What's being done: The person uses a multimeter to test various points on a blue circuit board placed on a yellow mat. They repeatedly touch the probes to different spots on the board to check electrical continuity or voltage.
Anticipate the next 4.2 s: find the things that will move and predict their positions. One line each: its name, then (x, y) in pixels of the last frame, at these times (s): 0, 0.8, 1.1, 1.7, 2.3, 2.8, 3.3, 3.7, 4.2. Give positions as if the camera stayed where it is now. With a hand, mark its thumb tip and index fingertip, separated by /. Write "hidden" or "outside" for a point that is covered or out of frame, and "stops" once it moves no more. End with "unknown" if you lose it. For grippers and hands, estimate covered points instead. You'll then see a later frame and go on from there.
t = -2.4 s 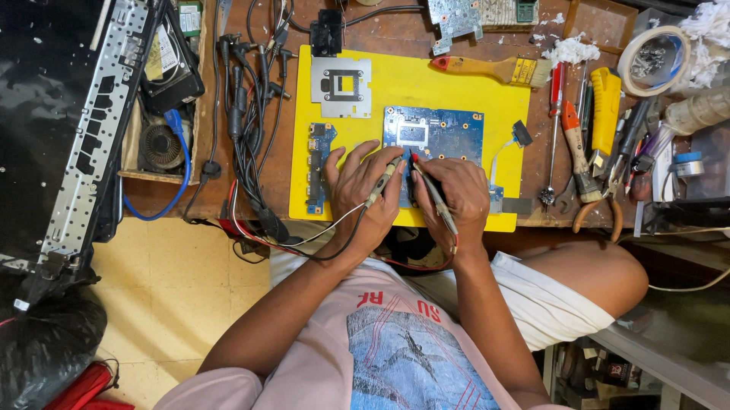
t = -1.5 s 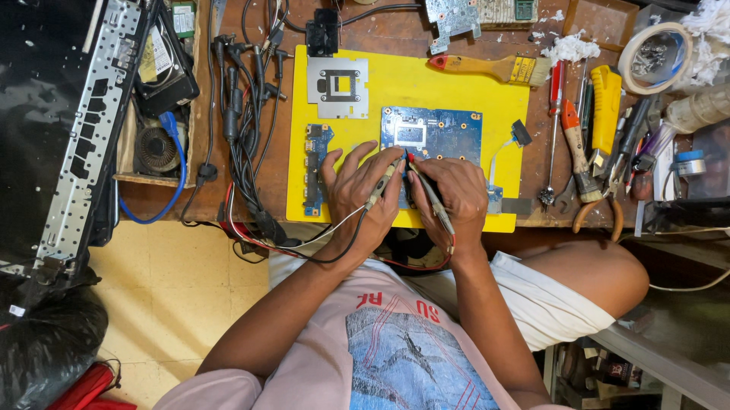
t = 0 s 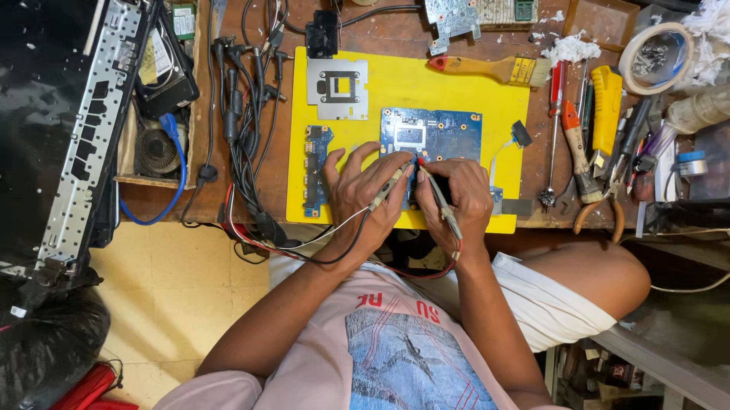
black-tipped multimeter probe: (388, 187) (387, 185) (387, 185) (371, 188) stops
left hand: (409, 169)/(411, 157) (409, 166)/(411, 152) (409, 166)/(409, 153) (392, 164)/(395, 154) (398, 168)/(399, 158) (400, 168)/(401, 158) (397, 169)/(399, 165) stops

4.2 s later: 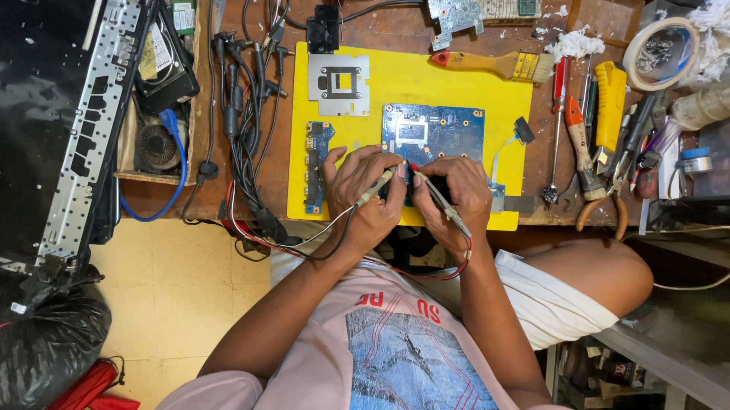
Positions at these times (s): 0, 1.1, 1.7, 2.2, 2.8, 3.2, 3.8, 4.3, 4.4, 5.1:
black-tipped multimeter probe: (376, 186) (377, 186) (377, 186) (372, 189) (374, 192) (381, 133) (404, 83) (416, 89) (417, 91) (419, 95)
red-tipped multimeter probe: (441, 202) (441, 202) (440, 202) (451, 198) (450, 194) (497, 169) (493, 137) (487, 138) (487, 141) (483, 143)
left hand: (399, 168)/(400, 163) (398, 165)/(400, 160) (399, 166)/(400, 163) (399, 166)/(401, 158) (400, 170)/(399, 151) (408, 128)/(412, 115) (423, 102)/(425, 101) (433, 111)/(435, 104) (433, 112)/(436, 104) (440, 111)/(438, 107)
right hand: (420, 174)/(422, 172) (419, 174)/(421, 172) (419, 175)/(421, 173) (433, 173)/(436, 167) (437, 169)/(445, 159) (479, 142)/(486, 131) (460, 125)/(463, 117) (460, 124)/(464, 117) (461, 126)/(463, 120) (459, 126)/(460, 125)

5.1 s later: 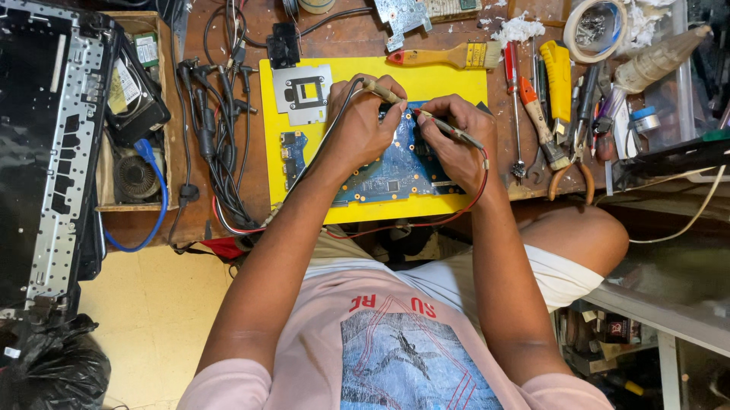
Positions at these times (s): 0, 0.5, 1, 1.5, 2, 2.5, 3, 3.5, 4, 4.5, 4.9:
black-tipped multimeter probe: (382, 92) (385, 91) (385, 93) (385, 92) (350, 124) (371, 187) (382, 186) (433, 182) (433, 174) stops
red-tipped multimeter probe: (448, 129) (453, 127) (452, 127) (453, 126) (475, 163) (454, 204) (511, 194) (514, 182) (489, 172) stops
left hand: (403, 104)/(401, 101) (409, 100)/(407, 99) (407, 101)/(406, 97) (408, 99)/(406, 98) (387, 126)/(393, 116) (399, 166)/(399, 153) (409, 161)/(408, 150) (453, 159)/(455, 143) (447, 159)/(449, 143) stops
right hand: (424, 116)/(425, 115) (428, 115)/(430, 114) (427, 114)/(430, 113) (427, 113)/(430, 111) (456, 137)/(457, 125) (439, 174)/(449, 168) (510, 173)/(512, 167) (486, 153)/(488, 143) (464, 146)/(467, 144) stops

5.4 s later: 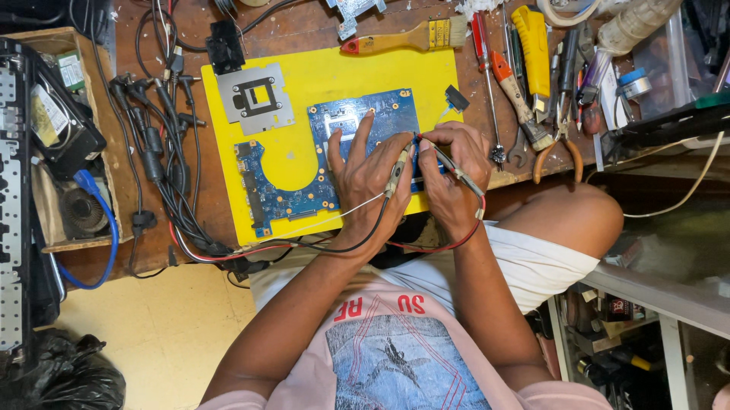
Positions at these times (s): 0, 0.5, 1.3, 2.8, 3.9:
black-tipped multimeter probe: (397, 170) (399, 170) (317, 217) (146, 132) (166, 189)
red-tipped multimeter probe: (452, 166) (451, 165) (380, 189) (142, 94) (154, 161)
left hand: (410, 152)/(412, 138) (410, 153)/(412, 139) (328, 203)/(344, 146) (164, 176)/(131, 112) (247, 232)/(233, 247)
right hand: (428, 139)/(429, 140) (427, 140)/(429, 139) (354, 198)/(347, 141) (185, 338)/(188, 292) (259, 129)/(272, 51)

